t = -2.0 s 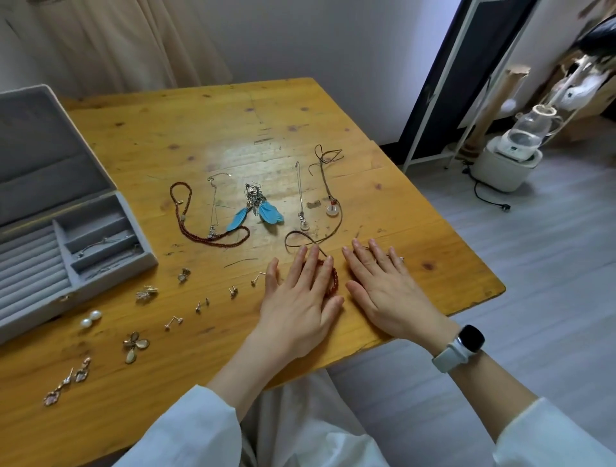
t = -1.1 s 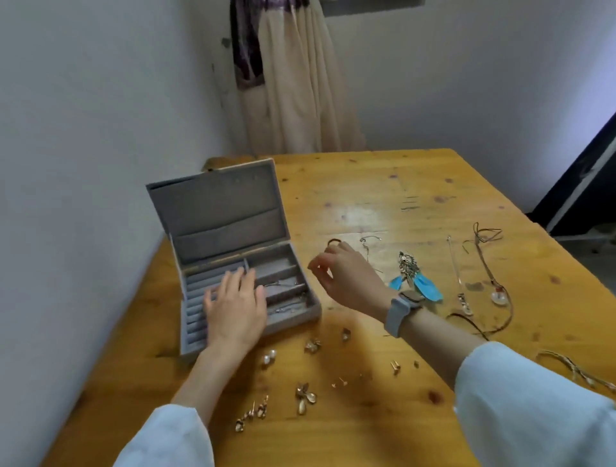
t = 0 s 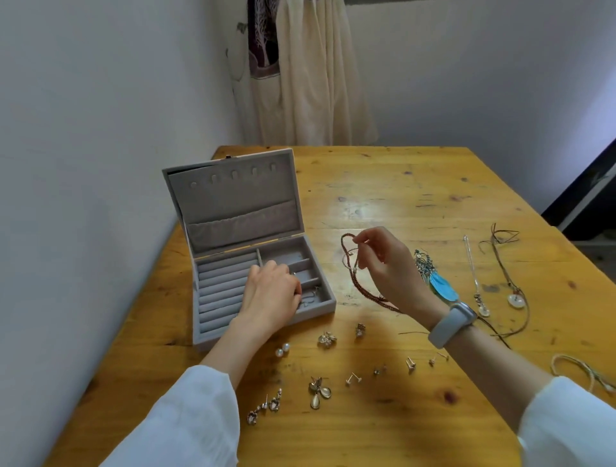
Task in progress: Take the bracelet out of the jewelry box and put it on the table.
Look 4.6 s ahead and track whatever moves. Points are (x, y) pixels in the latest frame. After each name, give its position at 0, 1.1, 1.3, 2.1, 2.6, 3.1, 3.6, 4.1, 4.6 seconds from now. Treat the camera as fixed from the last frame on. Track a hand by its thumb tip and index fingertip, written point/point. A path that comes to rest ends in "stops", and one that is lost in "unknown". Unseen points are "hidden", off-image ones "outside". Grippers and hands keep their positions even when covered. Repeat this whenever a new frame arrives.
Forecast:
silver bangle bracelet: (353, 262) (469, 437) (460, 432) (454, 429) stops
thin chain bracelet: (307, 297) (425, 397) (434, 409) (448, 392) (490, 388) (548, 445) (544, 440) (549, 439) hidden
left hand: (306, 282)/(303, 280) (414, 357)/(416, 371) (421, 363)/(422, 376) (460, 387)/(458, 389) (462, 378)/(472, 387) (536, 415)/(526, 405) outside/(537, 460) outside/(531, 449) (468, 371)/(457, 344)
right hand: (359, 244)/(354, 242) (490, 417)/(480, 415) (481, 411)/(467, 403) (434, 394)/(429, 388) (511, 397)/(514, 393) (565, 422)/(556, 420) (594, 454)/(550, 421) (598, 463)/(571, 455) (510, 394)/(477, 384)

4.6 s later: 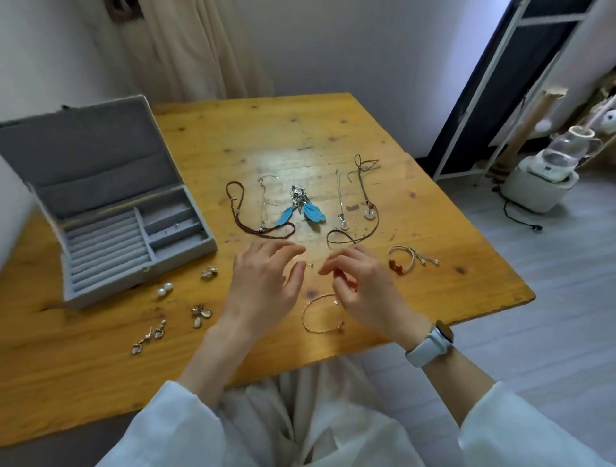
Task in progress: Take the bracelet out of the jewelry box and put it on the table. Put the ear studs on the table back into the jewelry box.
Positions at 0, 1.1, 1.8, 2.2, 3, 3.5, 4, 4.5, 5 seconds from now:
white pearl stud: (162, 292) hidden hidden hidden (77, 233) stops
white pearl stud: (168, 286) (166, 248) (140, 225) (141, 226) (88, 226) (84, 232) stops
gold ornate stud: (206, 274) (206, 274) (206, 274) (206, 274) (206, 274) (206, 274) (206, 274) (212, 270) (163, 261)
gold ornate stud: (213, 272) (213, 272) (213, 272) (213, 272) (213, 272) (213, 272) (213, 272) (216, 268) (194, 245)
left hand: (306, 263)/(305, 248) (143, 274)/(147, 263) (68, 237)/(77, 240) (65, 242)/(75, 243) (70, 248)/(73, 238) (68, 244)/(73, 239) (91, 244)/(95, 229) (207, 263)/(207, 252) (164, 262)/(161, 256)
right hand: (336, 273)/(321, 274) (164, 245)/(156, 240) (140, 226)/(134, 220) (141, 225)/(134, 218) (89, 223)/(87, 218) (89, 225)/(88, 223) (159, 224)/(147, 219) (215, 273)/(209, 263) (196, 244)/(187, 238)

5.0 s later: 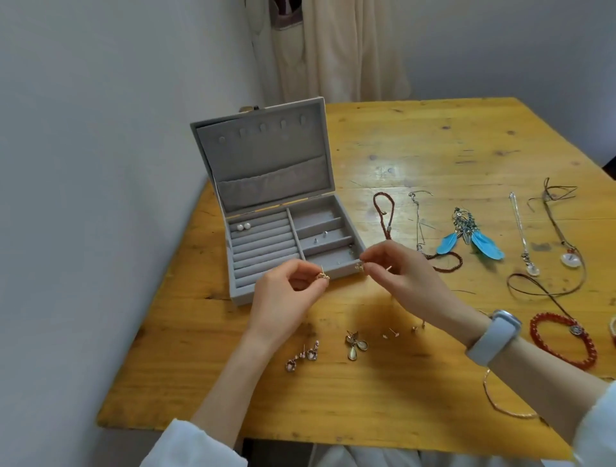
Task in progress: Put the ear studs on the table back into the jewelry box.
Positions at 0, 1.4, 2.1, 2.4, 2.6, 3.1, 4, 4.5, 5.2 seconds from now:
gold ornate stud: (323, 275) (269, 219) stops
gold ornate stud: (360, 266) (313, 225) (288, 212) (281, 218) stops
crystal drop earring: (313, 352) (313, 352) (313, 352) (313, 352) (313, 352) (313, 352) (311, 350) (317, 333) (314, 322)
left hand: (328, 279)/(328, 272) (269, 216)/(263, 208) (269, 223)/(264, 208) (271, 243)/(268, 222) (270, 239)/(267, 220) (271, 234)/(269, 214) (298, 360)/(296, 346) (302, 347)/(301, 345) (272, 320)/(275, 318)
right hand: (361, 264)/(354, 257) (317, 220)/(308, 213) (286, 211)/(286, 201) (281, 217)/(281, 208) (281, 217)/(279, 200) (285, 219)/(276, 204) (308, 350)/(302, 338) (317, 330)/(313, 329) (310, 319)/(297, 314)

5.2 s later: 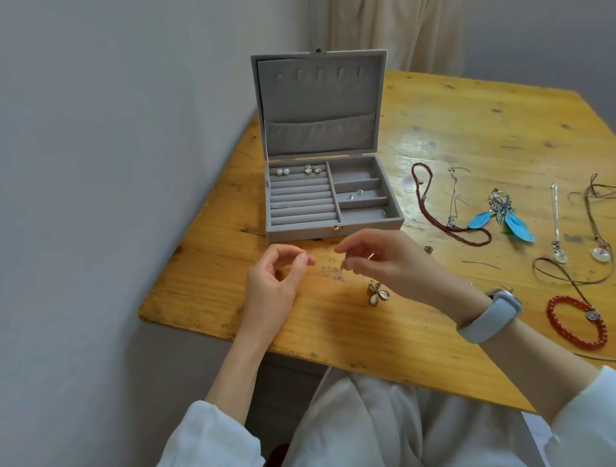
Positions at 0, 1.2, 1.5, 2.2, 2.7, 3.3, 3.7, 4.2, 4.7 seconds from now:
crystal drop earring: hidden (256, 206) (254, 206) (254, 207) (255, 204) (270, 209) (280, 212) (280, 211) (275, 206)
crystal drop earring: (344, 265) (283, 212) (280, 208) (278, 209) (286, 209) stops
left hand: (306, 254)/(310, 253) (251, 197)/(252, 190) (250, 195)/(251, 188) (250, 195)/(251, 187) (254, 192)/(253, 184) (293, 198)/(295, 196) (284, 194)/(285, 192) (280, 210)/(286, 200) (293, 216)/(293, 196)
right hand: (342, 259)/(333, 251) (275, 196)/(270, 194) (272, 191)/(269, 194) (275, 189)/(272, 190) (302, 196)/(292, 193) (319, 198)/(311, 197) (320, 198)/(312, 198) (318, 199)/(312, 197) (332, 197)/(320, 191)

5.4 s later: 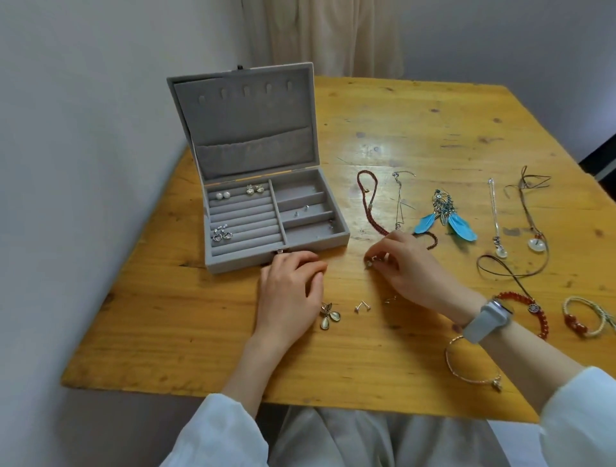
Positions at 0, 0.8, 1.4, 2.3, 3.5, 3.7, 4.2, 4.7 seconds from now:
small dark gem stud: (368, 265) hidden hidden (233, 208) stops
small dark gem stud: (372, 261) hidden hidden (244, 205) stops
white teardrop earring: (334, 315) (334, 315) (334, 315) (334, 315) (334, 315) (334, 315) (334, 315) (335, 288)
left hand: (323, 270)/(328, 262) (350, 241)/(353, 235) (233, 204)/(237, 203) (218, 214)/(228, 205) (221, 215)/(232, 208) (223, 213)/(230, 204) (299, 303)/(302, 289) (323, 300)/(322, 298)
right hand: (373, 257)/(362, 250) (376, 235)/(374, 235) (298, 200)/(291, 196) (244, 199)/(241, 193) (255, 206)/(240, 204) (255, 202)/(242, 193) (324, 288)/(313, 276) (340, 280)/(334, 279)

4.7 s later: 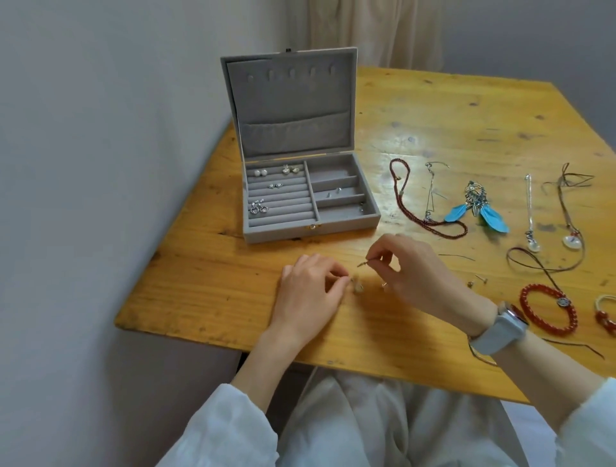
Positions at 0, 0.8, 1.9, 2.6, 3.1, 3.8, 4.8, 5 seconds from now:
white teardrop earring: (357, 286) (297, 242) (294, 246) (294, 209) (296, 205) (298, 203) stops
white teardrop earring: (364, 264) (311, 223) (311, 237) (306, 210) (305, 206) (304, 203) stops
left hand: (351, 274)/(350, 273) (303, 208)/(306, 211) (292, 240)/(305, 243) (297, 192)/(298, 184) (299, 190)/(300, 184) (294, 200)/(300, 188) (390, 281)/(389, 275) (381, 274)/(382, 272)
right hand: (369, 257)/(363, 256) (310, 205)/(305, 209) (310, 231)/(305, 237) (306, 190)/(302, 195) (303, 187)/(302, 188) (320, 204)/(303, 191) (391, 275)/(387, 269) (390, 268)/(386, 263)

